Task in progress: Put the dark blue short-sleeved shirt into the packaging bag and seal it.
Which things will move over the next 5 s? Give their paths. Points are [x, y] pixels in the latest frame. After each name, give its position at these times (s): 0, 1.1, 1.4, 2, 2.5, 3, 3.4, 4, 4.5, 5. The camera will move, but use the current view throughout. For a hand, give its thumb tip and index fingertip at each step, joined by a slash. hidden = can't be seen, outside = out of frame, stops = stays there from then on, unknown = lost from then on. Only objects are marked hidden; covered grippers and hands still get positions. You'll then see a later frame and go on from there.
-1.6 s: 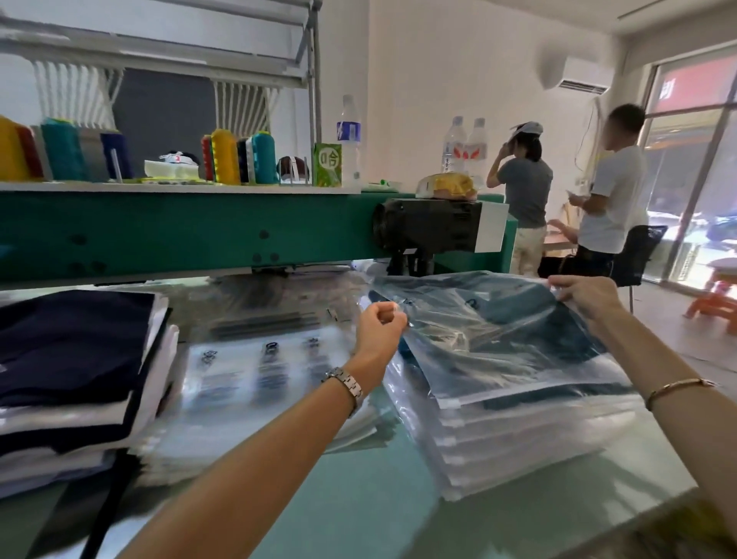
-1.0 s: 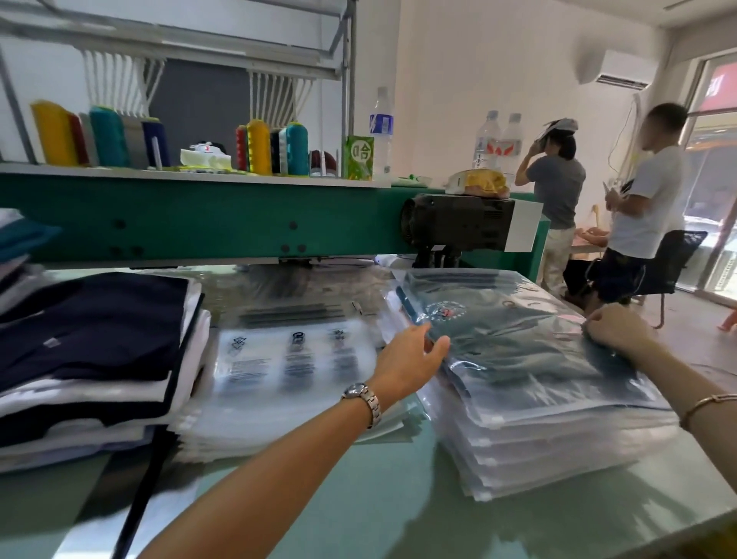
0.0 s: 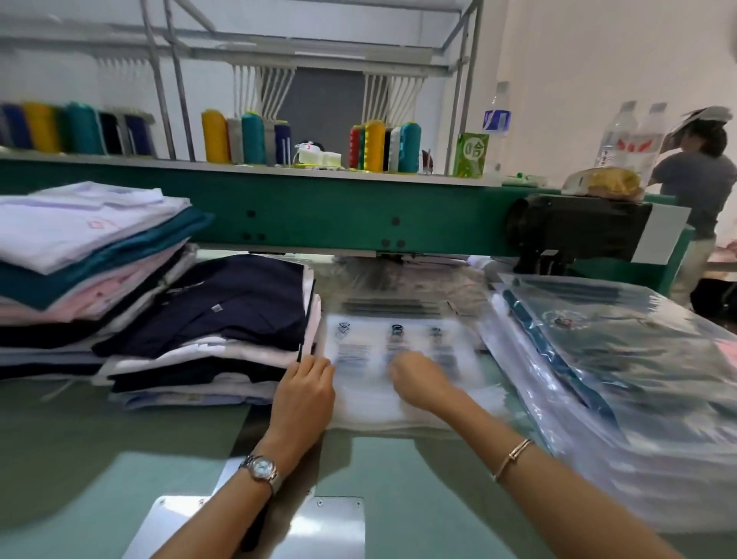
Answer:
left hand: [317, 386]/[326, 375] [324, 384]/[327, 386] [326, 383]/[327, 387] [334, 389]/[334, 393] [318, 378]/[320, 385] [303, 380]/[309, 377] [305, 379]/[312, 374] [302, 374]/[310, 373] [371, 423]/[377, 394] [361, 432]/[365, 406]
right hand: [399, 369]/[401, 376] [371, 392]/[367, 385] [351, 391]/[352, 388] [355, 395]/[361, 392] [453, 406]/[442, 401] [492, 379]/[482, 376] [503, 379]/[495, 373] [393, 383]/[389, 380] [401, 377]/[393, 372] [416, 358]/[417, 333]

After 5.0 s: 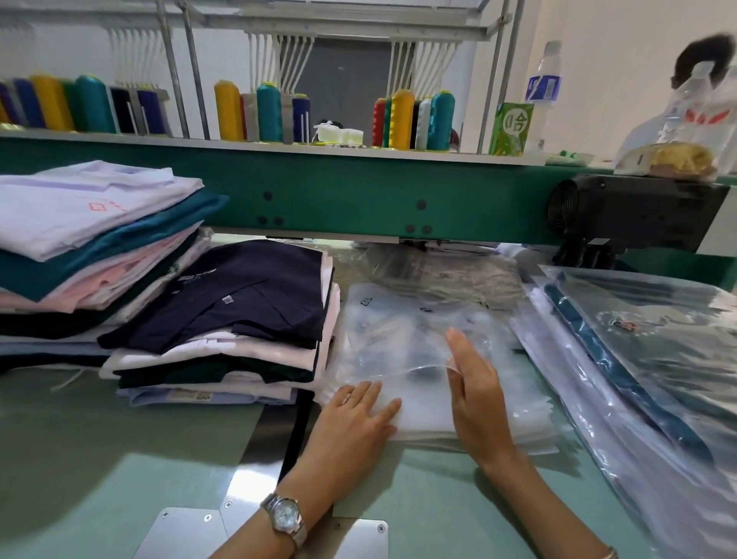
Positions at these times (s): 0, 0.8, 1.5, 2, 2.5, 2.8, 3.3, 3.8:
dark blue short-sleeved shirt: [235, 293] [235, 293] [235, 288] [205, 302] [214, 336] [218, 340] [252, 342] [267, 356]
left hand: [386, 440]/[390, 412] [313, 348]/[325, 322] [309, 327]/[321, 304] [280, 264]/[279, 265] [337, 316]/[339, 295] [343, 354]/[339, 309] [157, 361]/[141, 369] [212, 300]/[218, 285]
right hand: [451, 362]/[451, 333] [431, 392]/[413, 365] [430, 396]/[417, 374] [404, 380]/[394, 358] [349, 294]/[343, 319] [341, 300]/[336, 316] [330, 332]/[325, 310] [338, 353]/[326, 316]

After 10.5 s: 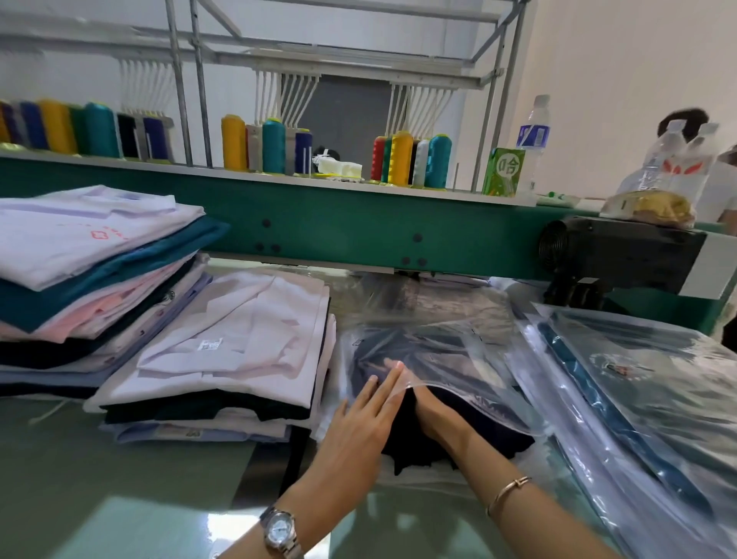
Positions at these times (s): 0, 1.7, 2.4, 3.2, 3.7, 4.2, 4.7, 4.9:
dark blue short-sleeved shirt: hidden [440, 391] [437, 391] [431, 386] [420, 383] [414, 404] stops
clear zip packaging bag: [438, 386] [435, 382] [435, 385] [431, 389] [420, 386] [414, 403] stops
left hand: [358, 438]/[405, 364] [382, 467]/[414, 407] [385, 463]/[415, 422] [338, 501]/[380, 448] [346, 452]/[378, 410] [386, 331]/[380, 322] [385, 345]/[380, 331] [387, 344]/[373, 329]

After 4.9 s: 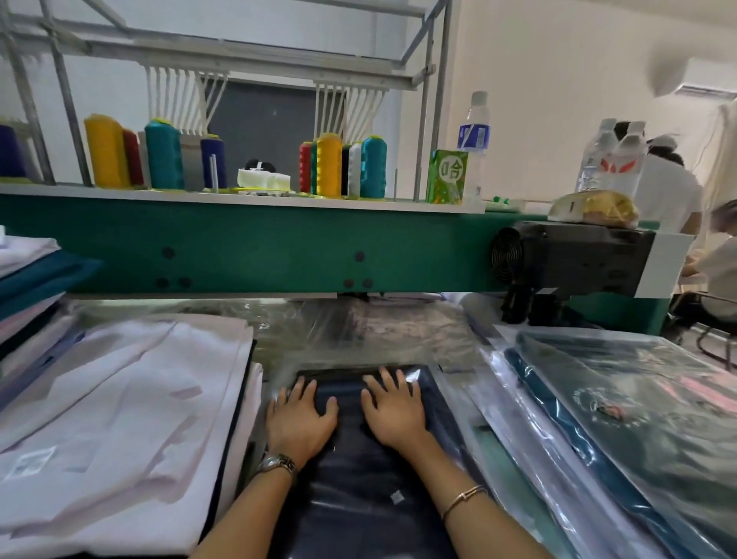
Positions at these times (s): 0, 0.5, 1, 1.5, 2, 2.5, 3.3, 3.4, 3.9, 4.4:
dark blue short-sleeved shirt: [374, 467] [377, 475] [386, 467] [374, 463] [379, 481] [384, 486] [383, 488] [383, 492] [382, 503] [384, 503]
clear zip packaging bag: [374, 467] [377, 476] [386, 470] [375, 479] [385, 506] [391, 509] [388, 511] [388, 516] [385, 527] [386, 523]
left hand: [332, 395]/[314, 376] [332, 396]/[281, 379] [336, 441]/[330, 410] [311, 529]/[293, 475] outside outside outside outside outside outside/[291, 551]
right hand: [365, 388]/[367, 373] [421, 392]/[446, 387] [354, 406]/[364, 382] [397, 511]/[396, 467] [558, 515]/[531, 494] [559, 557]/[537, 536] [558, 557]/[556, 529] [565, 557]/[560, 521] [569, 553]/[561, 493] [546, 532]/[535, 508]

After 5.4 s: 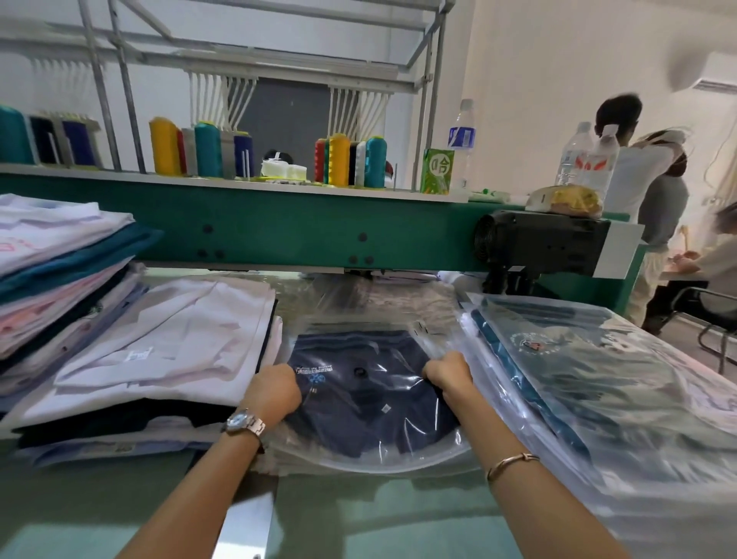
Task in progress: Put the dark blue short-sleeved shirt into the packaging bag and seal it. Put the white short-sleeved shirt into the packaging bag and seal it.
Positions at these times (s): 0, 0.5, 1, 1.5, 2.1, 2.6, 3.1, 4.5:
dark blue short-sleeved shirt: [368, 390] [389, 338] [618, 316] [673, 388] [643, 383] [550, 361] stops
clear zip packaging bag: [368, 393] [388, 347] [618, 327] [673, 393] [643, 388] [550, 364] stops
clear zip packaging bag: hidden [395, 427] [395, 427] [395, 427] [395, 427] [395, 427] [339, 395] [343, 398]
left hand: [294, 387]/[286, 388] [319, 311]/[314, 318] [506, 285]/[490, 299] [574, 359]/[545, 339] [560, 363]/[535, 341] [403, 394]/[417, 373] [288, 428]/[309, 413] [292, 439]/[292, 430]
right hand: [426, 374]/[429, 370] [436, 295]/[440, 302] [657, 286]/[670, 276] [733, 362]/outside [665, 345]/[661, 354] [406, 385]/[402, 361] [312, 433]/[301, 410] [308, 435]/[309, 434]

